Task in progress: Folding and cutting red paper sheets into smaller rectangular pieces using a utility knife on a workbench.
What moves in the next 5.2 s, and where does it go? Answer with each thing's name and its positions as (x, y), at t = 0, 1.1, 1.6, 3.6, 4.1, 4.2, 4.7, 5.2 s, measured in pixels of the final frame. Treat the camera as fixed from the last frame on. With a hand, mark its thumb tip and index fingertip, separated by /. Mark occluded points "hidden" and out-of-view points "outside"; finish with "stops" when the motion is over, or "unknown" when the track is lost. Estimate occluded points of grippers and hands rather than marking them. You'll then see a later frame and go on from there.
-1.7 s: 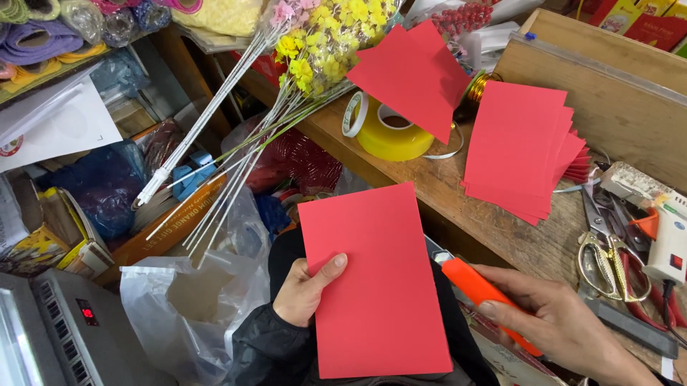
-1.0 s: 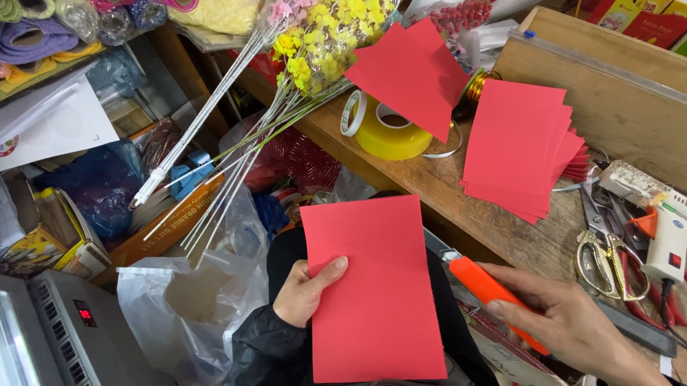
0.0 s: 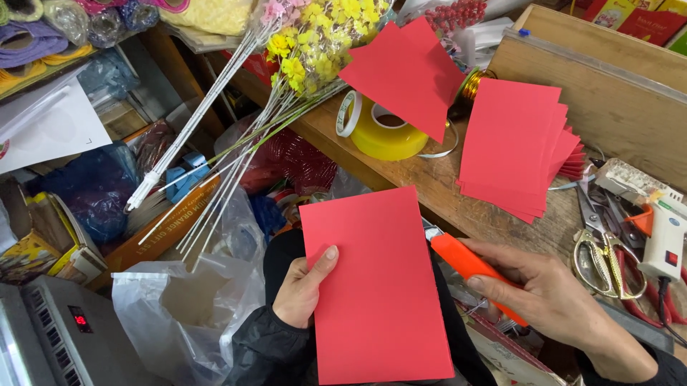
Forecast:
folded red paper sheets: (375, 287) (373, 294) (362, 293) (330, 165) (367, 177) (402, 157) (343, 233) (378, 258)
orange utility knife: (473, 271) (477, 269) (509, 264) (503, 212) stops
left hand: (332, 251)/(354, 253) (336, 254)/(356, 257) (327, 255)/(346, 263) (318, 200)/(316, 193) unknown
right hand: (473, 282)/(459, 240) (479, 283)/(464, 239) (508, 279)/(495, 236) (354, 238)/(358, 231) (451, 210)/(433, 197) (483, 195)/(470, 175) (385, 316)/(362, 276) (397, 243)/(408, 192)

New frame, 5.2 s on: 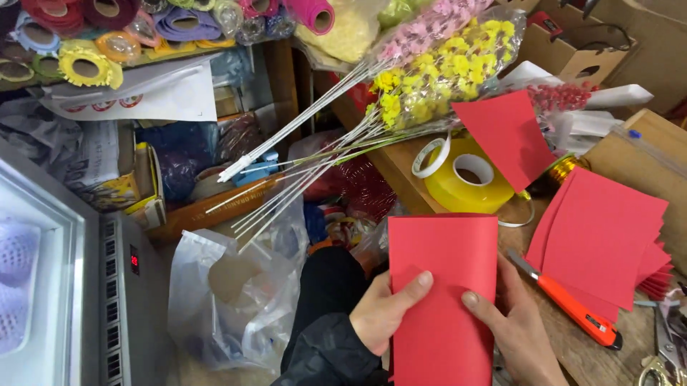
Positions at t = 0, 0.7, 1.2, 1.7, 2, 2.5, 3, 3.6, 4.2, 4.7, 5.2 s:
folded red paper sheets: (442, 300) (454, 300) (458, 299) (461, 298) (460, 299) (464, 300) (466, 300) (469, 301) (469, 306) (468, 306) (452, 311)
left hand: (425, 275)/(440, 267) (429, 269)/(450, 268) (433, 275)/(452, 270) (435, 274)/(454, 271) (437, 277)/(455, 268) (441, 279)/(461, 274) (444, 277)/(464, 276) (439, 272)/(441, 300) (441, 274)/(458, 286) (438, 274)/(458, 283) (423, 264)/(448, 266)
right hand: (468, 293)/(485, 248) (467, 288)/(494, 253) (469, 291)/(497, 258) (468, 293)/(498, 258) (468, 294)/(497, 259) (469, 297)/(498, 263) (472, 299)/(502, 271) (473, 298)/(503, 270) (504, 292)/(496, 264) (501, 292)/(495, 266) (504, 289)/(508, 294)

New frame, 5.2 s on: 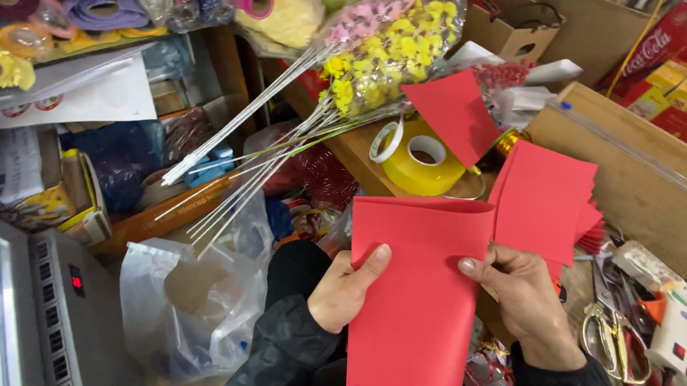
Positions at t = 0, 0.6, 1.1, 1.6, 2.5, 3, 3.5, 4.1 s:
folded red paper sheets: (416, 292) (407, 276) (402, 271) (401, 266) (400, 239) (392, 233) (404, 250) (418, 260)
left hand: (383, 250)/(408, 248) (379, 232)/(401, 226) (374, 228)/(396, 216) (375, 222)/(397, 208) (373, 207)/(393, 197) (363, 200)/(384, 189) (378, 216)/(398, 204) (391, 232)/(406, 214)
right hand: (463, 264)/(467, 268) (451, 266)/(459, 280) (445, 275)/(468, 293) (445, 280)/(463, 300) (442, 291)/(454, 306) (437, 295)/(450, 311) (469, 251)/(462, 244) (474, 231)/(474, 237)

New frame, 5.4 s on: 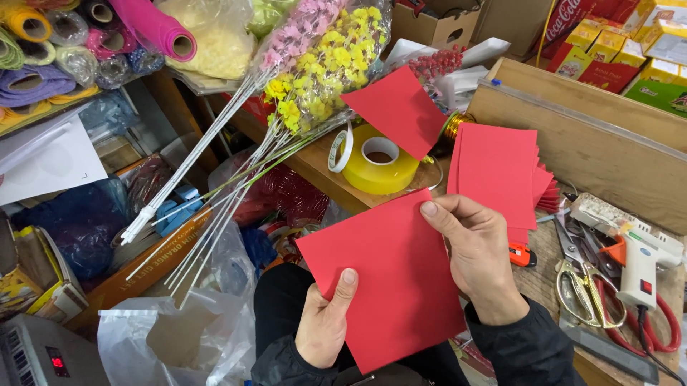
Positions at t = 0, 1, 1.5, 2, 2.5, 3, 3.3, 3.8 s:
folded red paper sheets: (384, 279) (371, 289) (410, 209) (381, 216) (362, 272) (328, 266) (323, 266) (327, 260)
orange utility knife: (515, 253) (515, 253) (515, 253) (515, 253) (486, 241) (501, 277) (456, 294) (416, 265)
left hand: (350, 273)/(351, 299) (395, 276)/(419, 269) unknown
right hand: (427, 210)/(427, 209) (429, 205)/(431, 209) (422, 204)/(420, 206) (438, 214)/(436, 195) (489, 253)/(499, 235) (488, 278)/(498, 273) (448, 290)/(441, 280) (393, 274)/(412, 255)

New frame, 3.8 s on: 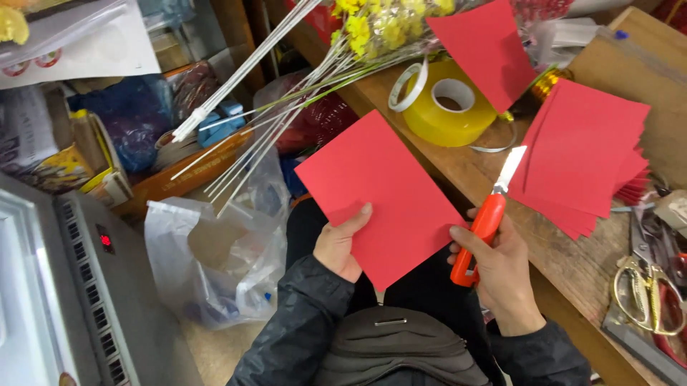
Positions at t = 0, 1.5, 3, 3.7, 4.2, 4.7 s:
folded red paper sheets: (381, 198) (372, 185) (369, 186) (365, 188) (381, 193) (371, 200)
orange utility knife: (485, 223) (505, 301) (512, 315) (510, 312) (517, 313) (530, 312)
left hand: (376, 200)/(369, 187) (354, 198)/(352, 180) (358, 202)/(351, 181) (356, 206)/(346, 179) (374, 245)/(367, 205) (366, 246)/(361, 213)
right hand: (451, 228)/(473, 213) (486, 298)/(489, 319) (501, 325)/(498, 326) (501, 325)/(499, 328) (504, 324)/(508, 330) (516, 321)/(515, 325)

